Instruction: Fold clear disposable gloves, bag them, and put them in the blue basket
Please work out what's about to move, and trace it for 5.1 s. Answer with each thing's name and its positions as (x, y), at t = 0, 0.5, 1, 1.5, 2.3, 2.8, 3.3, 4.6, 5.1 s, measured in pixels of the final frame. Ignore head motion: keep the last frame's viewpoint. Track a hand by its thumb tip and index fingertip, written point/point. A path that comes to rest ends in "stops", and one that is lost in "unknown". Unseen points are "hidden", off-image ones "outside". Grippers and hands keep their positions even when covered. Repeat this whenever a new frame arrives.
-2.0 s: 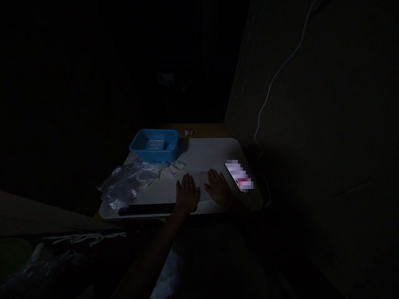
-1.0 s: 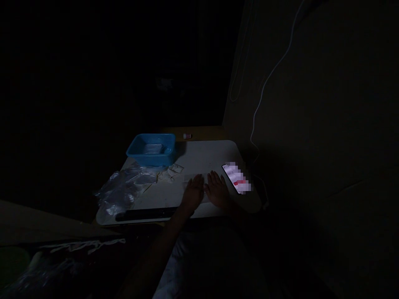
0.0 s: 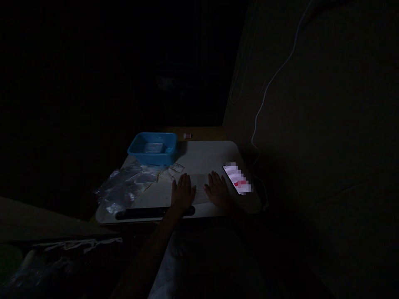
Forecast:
clear disposable plastic glove: (199, 188) (201, 187) (201, 187) (201, 186) (200, 181) (202, 180) (202, 179) (203, 181) (202, 184)
left hand: (195, 186)/(190, 176) (194, 186)/(189, 176) (194, 185)/(190, 175) (198, 196)/(200, 188) (190, 181)/(188, 182) (194, 184)/(194, 183) (193, 178)/(193, 178) (188, 180)/(188, 181) (189, 179)/(188, 183)

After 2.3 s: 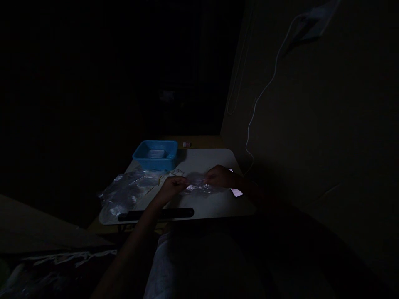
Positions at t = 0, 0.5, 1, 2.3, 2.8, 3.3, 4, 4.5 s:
left hand: (190, 184)/(187, 185) (193, 188)/(193, 187) (192, 182)/(192, 183) (188, 184)/(188, 186) (188, 183)/(187, 187) (186, 182)/(186, 183) (191, 186)/(191, 183) (202, 194)/(200, 194)
right hand: (205, 182)/(207, 186) (207, 181)/(207, 184) (207, 180)/(206, 182) (209, 181)/(209, 184) (212, 179)/(209, 178) (209, 182)/(208, 181) (210, 178)/(209, 181) (208, 176)/(206, 175)

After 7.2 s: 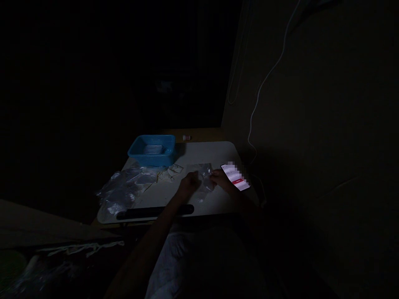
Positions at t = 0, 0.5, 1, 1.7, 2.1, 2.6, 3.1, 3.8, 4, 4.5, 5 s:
clear disposable plastic glove: (204, 180) (204, 181) (201, 181) (198, 174) (199, 176) (198, 179) (198, 175) (201, 183) (199, 185) (200, 184) (200, 180)
left hand: (200, 182)/(199, 176) (201, 186)/(201, 181) (192, 184)/(193, 179) (185, 172)/(184, 164) (192, 171)/(192, 173) (191, 178)/(188, 178) (177, 169)/(187, 175) (191, 181)/(192, 180) (188, 177)/(193, 180) (190, 181)/(191, 181) (194, 187)/(192, 182)
right hand: (209, 177)/(210, 180) (210, 178)/(211, 181) (210, 177)/(208, 179) (204, 170)/(203, 171) (204, 169)/(201, 170) (202, 174)/(203, 179) (203, 165)/(204, 168) (207, 176)/(208, 175) (206, 179)/(207, 177) (207, 182)/(207, 181) (208, 182)/(209, 180)

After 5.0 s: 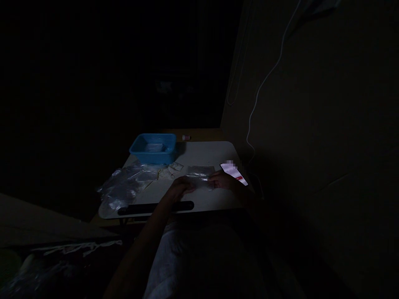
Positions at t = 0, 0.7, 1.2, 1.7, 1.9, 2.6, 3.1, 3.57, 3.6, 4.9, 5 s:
left hand: (194, 185)/(192, 180) (190, 180)/(191, 180) (189, 183)/(190, 180) (187, 182)/(187, 180) (187, 181)/(187, 172) (190, 184)/(192, 178) (185, 181)/(188, 181) (190, 185)/(193, 179) (192, 185)/(194, 181) (193, 183)/(187, 173) (192, 182)/(187, 174)

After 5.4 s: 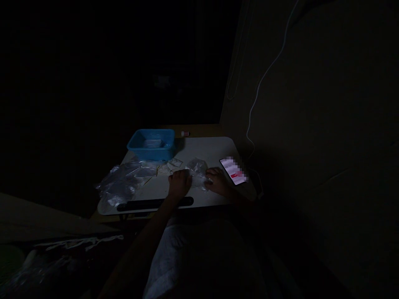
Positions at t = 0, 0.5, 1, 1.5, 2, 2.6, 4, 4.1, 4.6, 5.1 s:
left hand: (189, 177)/(187, 172) (195, 189)/(197, 180) (190, 180)/(194, 177) (186, 178)/(191, 173) (185, 176)/(190, 169) (186, 178)/(185, 177) (189, 171)/(192, 171) (189, 171)/(191, 170) (194, 179)/(200, 173) (192, 182)/(190, 174)
right hand: (207, 181)/(204, 179) (205, 175)/(206, 178) (208, 176)/(203, 177) (206, 183)/(199, 183) (206, 188)/(199, 189) (205, 189)/(199, 187) (202, 190)/(197, 189) (202, 190)/(197, 190) stops

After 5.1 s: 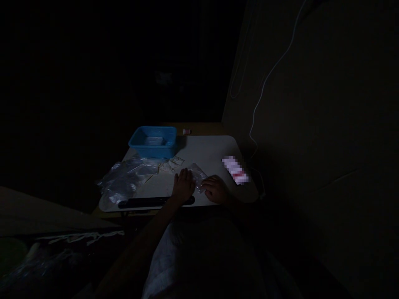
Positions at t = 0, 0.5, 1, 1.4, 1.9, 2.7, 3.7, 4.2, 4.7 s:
left hand: (194, 181)/(191, 172) (194, 182)/(191, 171) (195, 183)/(191, 170) (197, 185)/(191, 171) (198, 186)/(191, 171) (208, 185)/(211, 177) (195, 173)/(198, 165) stops
right hand: (207, 190)/(200, 190) (206, 194)/(203, 194) (204, 196)/(201, 193) (204, 194)/(200, 190) (205, 194)/(199, 190) (205, 198)/(202, 192) (205, 200)/(200, 191) (195, 185)/(201, 172) (192, 187)/(202, 175)

